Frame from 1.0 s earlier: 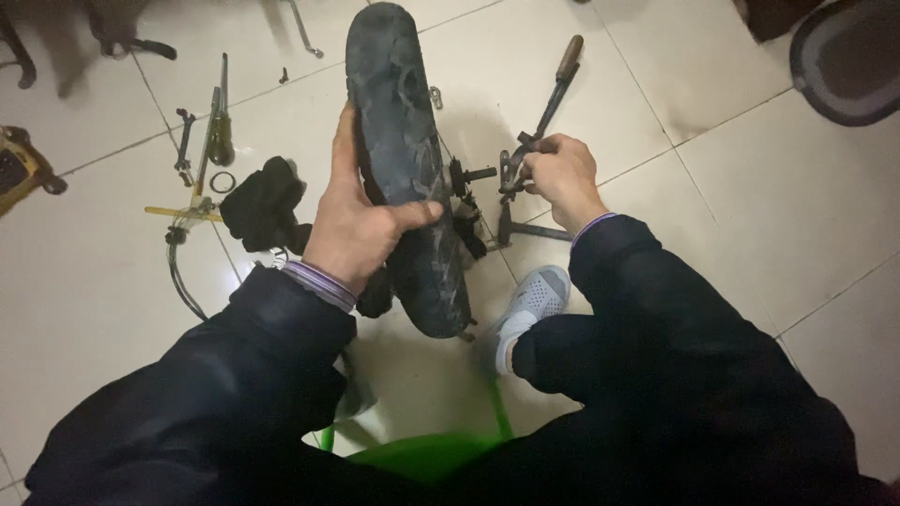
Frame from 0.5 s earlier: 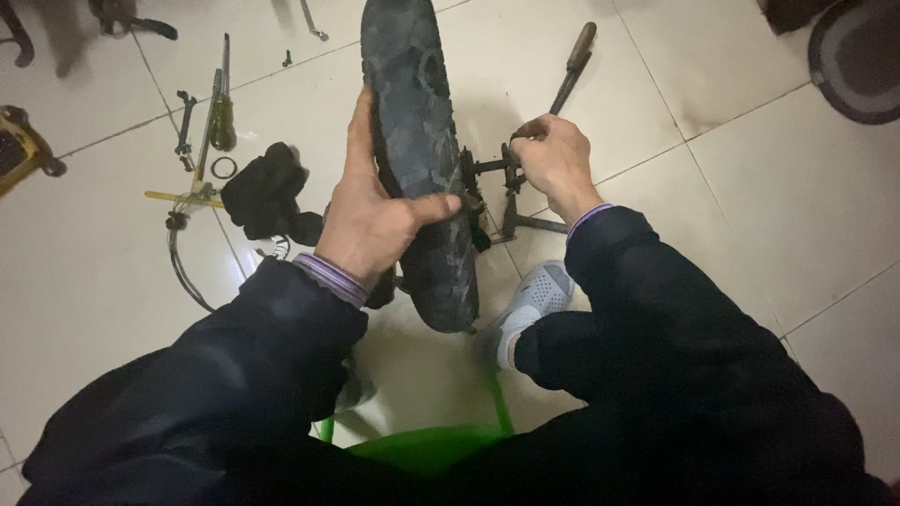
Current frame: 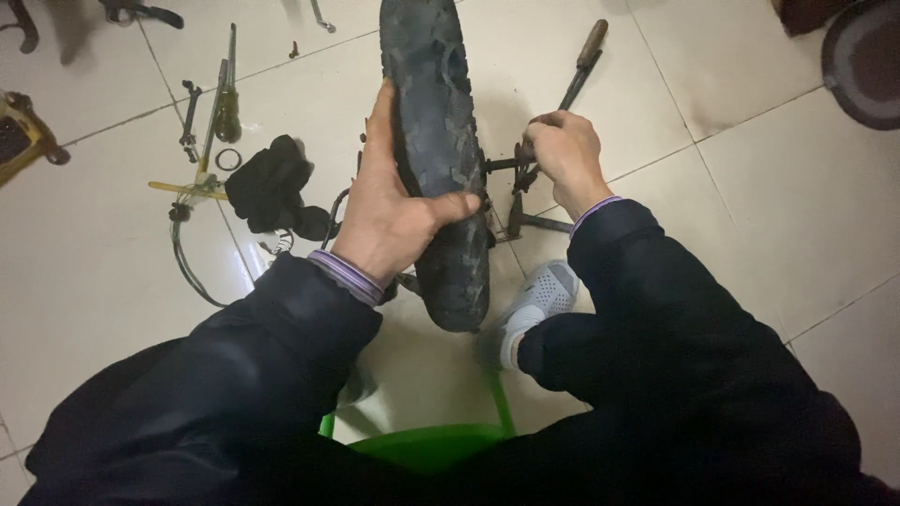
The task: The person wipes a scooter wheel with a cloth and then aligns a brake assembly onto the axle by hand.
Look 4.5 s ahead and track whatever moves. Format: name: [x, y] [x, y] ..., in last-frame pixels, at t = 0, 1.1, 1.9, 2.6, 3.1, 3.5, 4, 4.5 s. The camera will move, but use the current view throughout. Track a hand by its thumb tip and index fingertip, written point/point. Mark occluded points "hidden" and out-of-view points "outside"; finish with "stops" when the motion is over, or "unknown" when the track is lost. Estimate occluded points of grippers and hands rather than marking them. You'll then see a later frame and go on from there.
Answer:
scooter wheel with black tire: [436, 157] [441, 153] [445, 155] [442, 154] [445, 146] [452, 147] [454, 146] [461, 138]
right hand: [529, 135]/[524, 128] [537, 131]/[532, 126] [534, 123]/[532, 116] [511, 143]/[513, 137] [498, 160]/[529, 137] [510, 159]/[521, 152] [527, 173]/[522, 169] [498, 178]/[499, 170]

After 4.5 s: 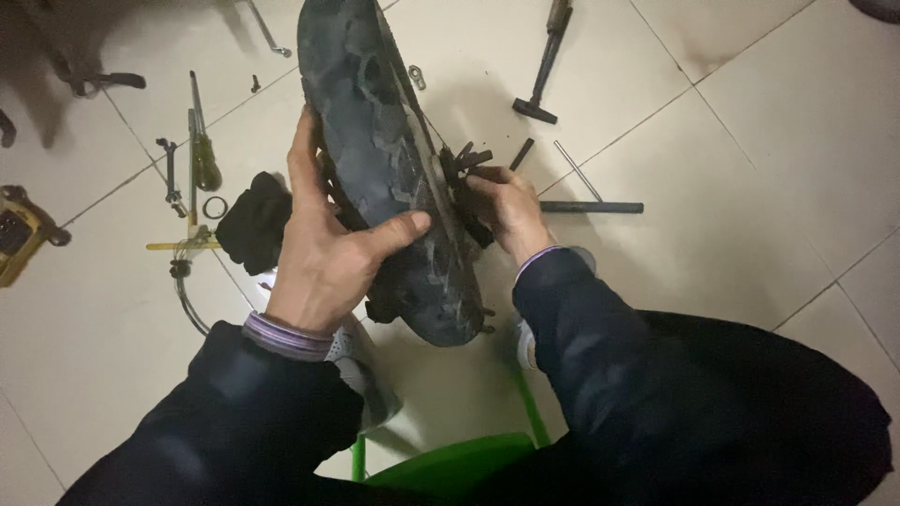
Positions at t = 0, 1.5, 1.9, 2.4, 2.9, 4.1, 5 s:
scooter wheel with black tire: [392, 166] [390, 140] [392, 151] [402, 171] [383, 219] [394, 230] [397, 229]
dark metal brake bracket: hidden [504, 240] [505, 248] [517, 205] [517, 201] [503, 199] [509, 207]
left hand: [424, 218]/[317, 108] [413, 207]/[318, 90] [419, 213]/[320, 92] [424, 226]/[332, 100] [407, 298]/[306, 167] [431, 312]/[334, 195] [443, 304]/[344, 188]
right hand: [469, 181]/[471, 171] [509, 264]/[507, 253] [509, 259]/[511, 254] [513, 214]/[529, 186] [516, 212]/[531, 172] [495, 215]/[505, 186] [503, 204]/[510, 182]

